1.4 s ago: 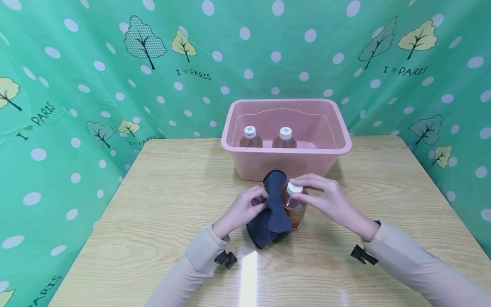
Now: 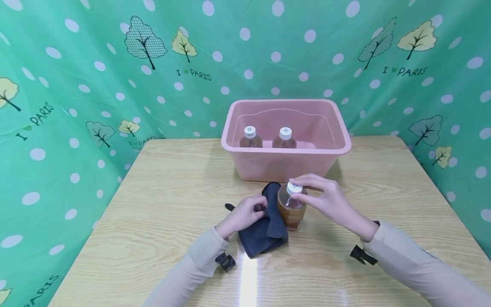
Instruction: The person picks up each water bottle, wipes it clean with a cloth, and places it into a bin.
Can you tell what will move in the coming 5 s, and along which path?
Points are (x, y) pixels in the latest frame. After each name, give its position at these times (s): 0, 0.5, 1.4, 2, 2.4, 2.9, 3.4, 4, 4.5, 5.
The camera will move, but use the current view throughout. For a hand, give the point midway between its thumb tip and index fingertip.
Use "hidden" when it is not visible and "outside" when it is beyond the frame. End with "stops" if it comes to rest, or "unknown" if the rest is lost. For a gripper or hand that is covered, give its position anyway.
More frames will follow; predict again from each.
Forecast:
dark navy cloth: (265, 223) (269, 214) (270, 213) (266, 219) (265, 221) (264, 222) (269, 215) (271, 210) (269, 214) (265, 220)
left hand: (263, 213) (263, 206) (264, 205) (263, 210) (263, 213) (263, 213) (263, 207) (264, 202) (264, 206) (263, 211)

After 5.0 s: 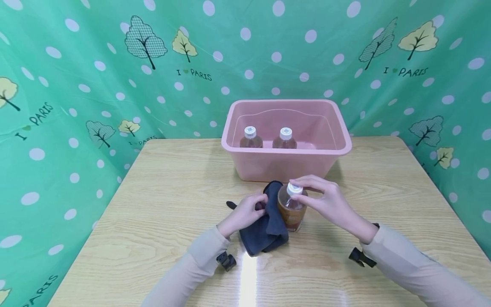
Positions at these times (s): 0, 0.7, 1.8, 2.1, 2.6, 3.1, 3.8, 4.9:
dark navy cloth: (265, 221) (263, 223) (260, 222) (258, 222) (257, 222) (258, 221) (260, 210) (267, 222)
left hand: (263, 211) (261, 213) (252, 212) (250, 211) (248, 211) (248, 209) (251, 195) (263, 207)

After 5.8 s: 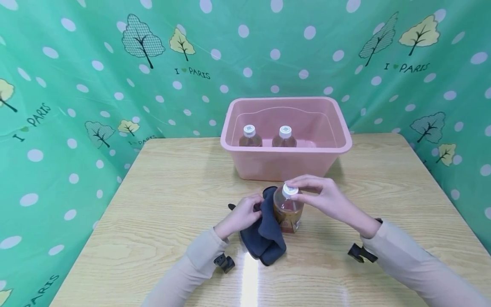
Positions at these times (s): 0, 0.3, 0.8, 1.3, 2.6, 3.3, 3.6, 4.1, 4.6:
dark navy cloth: (264, 228) (264, 229) (267, 222) (268, 217) (264, 229) (265, 224) (267, 218) (268, 214) (267, 220)
left hand: (261, 211) (261, 213) (261, 207) (260, 202) (261, 212) (261, 209) (260, 203) (261, 199) (262, 204)

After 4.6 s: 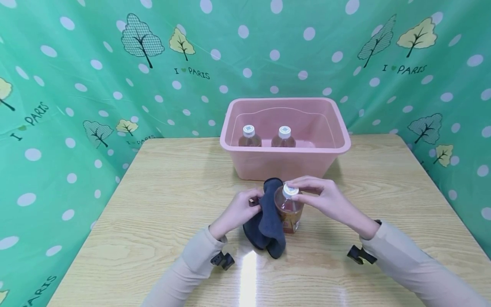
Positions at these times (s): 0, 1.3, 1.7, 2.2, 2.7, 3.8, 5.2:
dark navy cloth: (266, 220) (262, 228) (261, 227) (259, 226) (258, 226) (254, 223) (261, 217)
left hand: (261, 204) (260, 210) (256, 210) (254, 209) (251, 209) (247, 208) (256, 200)

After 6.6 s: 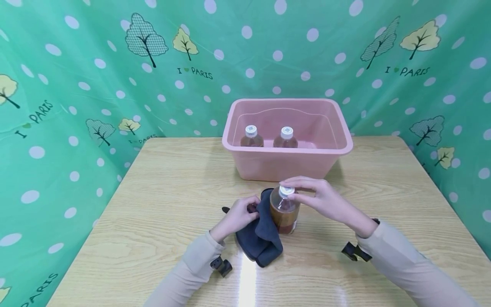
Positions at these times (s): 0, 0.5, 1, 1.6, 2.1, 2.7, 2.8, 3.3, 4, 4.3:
dark navy cloth: (260, 229) (262, 224) (264, 218) (264, 219) (263, 225) (260, 230) (260, 230) (263, 220) (264, 218) (262, 225)

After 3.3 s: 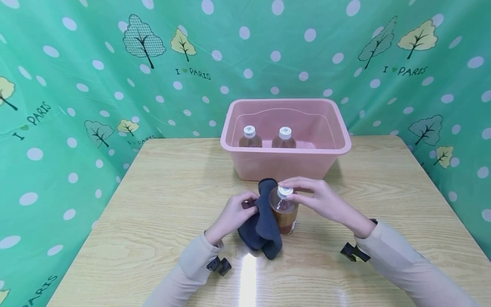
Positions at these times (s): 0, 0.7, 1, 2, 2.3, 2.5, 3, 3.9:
dark navy cloth: (262, 221) (262, 219) (260, 225) (259, 230) (257, 230) stops
left hand: (257, 206) (256, 204) (257, 210) (256, 214) (251, 214) (249, 214) stops

